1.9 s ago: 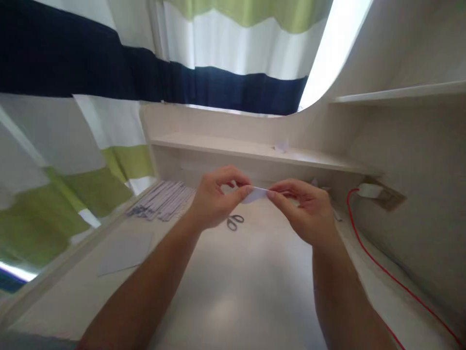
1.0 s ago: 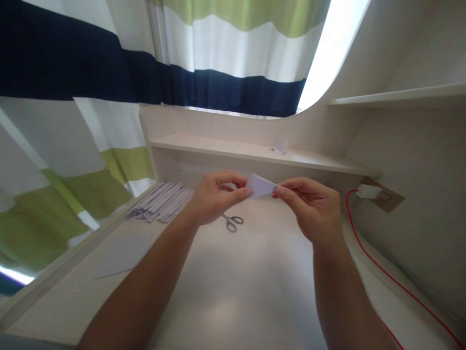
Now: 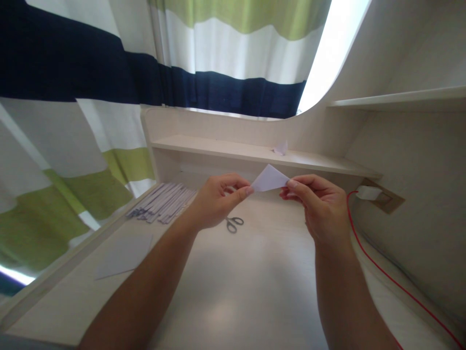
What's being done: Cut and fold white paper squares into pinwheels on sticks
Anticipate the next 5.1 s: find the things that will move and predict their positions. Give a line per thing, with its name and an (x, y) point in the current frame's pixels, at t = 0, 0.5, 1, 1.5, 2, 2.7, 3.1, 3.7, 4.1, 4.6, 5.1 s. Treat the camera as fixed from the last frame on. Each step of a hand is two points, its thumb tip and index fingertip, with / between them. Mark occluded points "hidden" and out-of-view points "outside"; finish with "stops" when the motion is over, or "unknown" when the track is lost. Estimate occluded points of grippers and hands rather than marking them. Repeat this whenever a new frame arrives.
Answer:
creased white paper square: (269, 180) (268, 180) (266, 184) (262, 188) (259, 189) (256, 192) (258, 191) (267, 188) (265, 186) (270, 194) (262, 198)
left hand: (255, 189)/(253, 193) (255, 192)/(251, 198) (258, 191)/(253, 202) (258, 189)/(256, 193) (256, 187)/(255, 188) (253, 187)/(253, 190) (254, 184)/(253, 187) (263, 195)/(258, 183) (260, 191)/(257, 188) (255, 197)/(253, 195) (260, 192)/(255, 186)
right hand: (287, 181)/(288, 182) (286, 182)/(286, 185) (282, 185)/(283, 188) (278, 187)/(279, 191) (275, 190)/(275, 193) (268, 194)/(270, 194) (268, 204)/(269, 187) (270, 195)/(270, 190) (274, 198)/(275, 195) (276, 203)/(278, 200) (274, 206)/(274, 203)

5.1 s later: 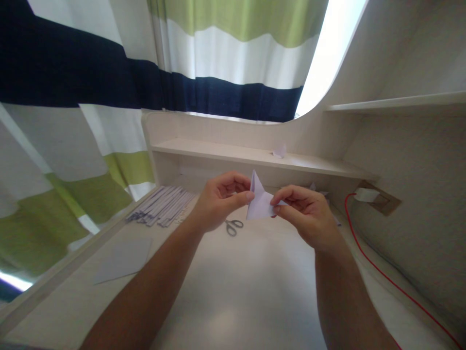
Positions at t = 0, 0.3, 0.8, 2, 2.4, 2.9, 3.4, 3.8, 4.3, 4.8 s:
creased white paper square: (261, 201) (261, 203) (264, 205) outside outside (199, 275) (202, 235) (213, 218) (233, 220) (217, 248)
black-handled scissors: (230, 225) (230, 225) (230, 225) (230, 225) (230, 225) (230, 225) (231, 226) (246, 238) (272, 271) (286, 298)
left hand: (258, 195)/(254, 189) (255, 195)/(254, 186) (253, 193)/(255, 193) outside/(239, 337) outside (200, 274)/(198, 270) (202, 236)/(203, 228) (212, 217)/(213, 209) (234, 221)/(234, 213) (220, 248)/(222, 235)
right hand: (272, 209)/(272, 206) (274, 210)/(276, 208) (287, 214)/(291, 210) outside outside (224, 278)/(226, 270) (232, 231)/(236, 224) (247, 244)/(251, 237) (282, 284)/(286, 285) (297, 311)/(302, 320)

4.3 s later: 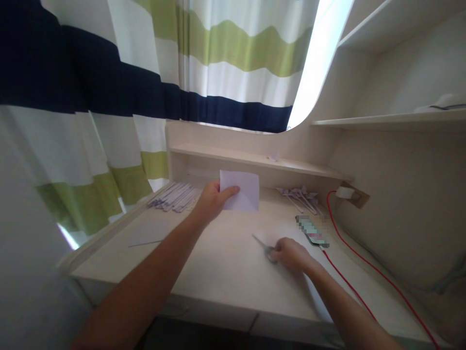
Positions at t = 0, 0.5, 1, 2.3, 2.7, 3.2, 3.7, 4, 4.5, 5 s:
creased white paper square: (240, 191) (227, 214) (229, 202) (234, 159) (240, 161) (240, 161) (238, 162) (237, 162) (236, 164) (239, 166)
black-handled scissors: (267, 249) (276, 267) (285, 252) (264, 203) (263, 202) stops
left hand: (241, 189)/(240, 188) (229, 211)/(230, 208) (231, 199)/(230, 195) (237, 156)/(233, 154) (242, 159)/(238, 157) (242, 161)/(238, 157) (236, 159)/(236, 162) (234, 159)/(236, 163) (232, 160)/(234, 166) (234, 162)/(234, 171)
right hand: (274, 257)/(278, 258) (285, 273)/(288, 281) (278, 268)/(288, 274) (254, 217)/(263, 214) (254, 217)/(264, 215) (253, 215)/(264, 215) (254, 216)/(267, 214) stops

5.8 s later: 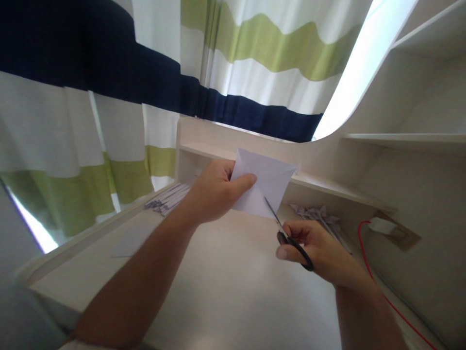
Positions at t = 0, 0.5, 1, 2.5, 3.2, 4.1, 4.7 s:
creased white paper square: (261, 182) (263, 185) (265, 187) (266, 187) (266, 186) (264, 197) (255, 170)
black-handled scissors: (284, 231) (284, 231) (285, 230) (287, 230) (287, 230) (333, 218) (303, 224)
left hand: (256, 176)/(250, 191) (260, 180)/(253, 193) (261, 182)/(255, 196) (262, 182)/(256, 195) (262, 182)/(257, 195) (261, 193)/(257, 203) (252, 168)/(251, 172)
right hand: (273, 256)/(294, 251) (274, 255)/(294, 251) (274, 252)/(293, 250) (274, 251)/(296, 251) (275, 254)/(297, 251) (310, 232)/(324, 239) (289, 242)/(299, 239)

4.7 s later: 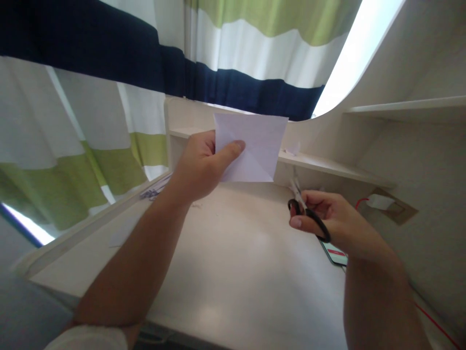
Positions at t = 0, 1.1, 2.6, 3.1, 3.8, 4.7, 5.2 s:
creased white paper square: (248, 148) (269, 170) (269, 169) (269, 169) (284, 215) (290, 185) (292, 188)
black-handled scissors: (301, 203) (291, 213) (292, 212) (293, 212) (309, 191) (340, 176) (342, 174)
left hand: (244, 145)/(244, 151) (265, 164)/(258, 178) (265, 163)/(262, 173) (264, 163)/(263, 173) (282, 212)/(270, 221) (289, 186)/(284, 190) (294, 189)/(288, 187)
right hand: (286, 222)/(297, 219) (280, 241)/(299, 233) (280, 239)/(302, 232) (279, 239)/(301, 232) (284, 211)/(295, 199) (301, 187)/(313, 183) (302, 186)/(305, 181)

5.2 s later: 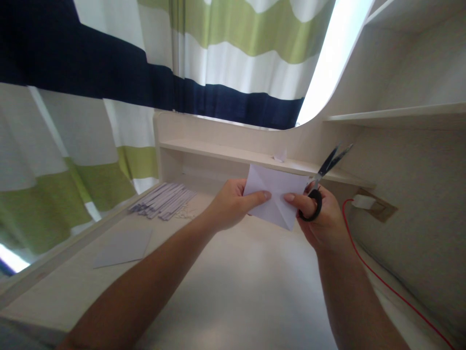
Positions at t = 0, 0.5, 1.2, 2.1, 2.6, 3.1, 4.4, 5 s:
creased white paper square: (275, 194) (279, 184) (251, 160) (249, 153) (250, 154) (250, 155) stops
black-handled scissors: (317, 180) (324, 178) (302, 186) (275, 212) (274, 212) (274, 212) (277, 210) (276, 209)
left hand: (276, 196)/(272, 194) (270, 190)/(268, 193) (246, 163)/(242, 176) (242, 159)/(236, 175) (246, 161)/(238, 175) (247, 161)/(240, 174) stops
right hand: (283, 193)/(287, 187) (290, 186)/(302, 188) (281, 202)/(282, 199) (263, 236)/(273, 229) (263, 238)/(274, 230) (262, 236)/(273, 229) (263, 230)/(283, 229) (263, 230)/(283, 230)

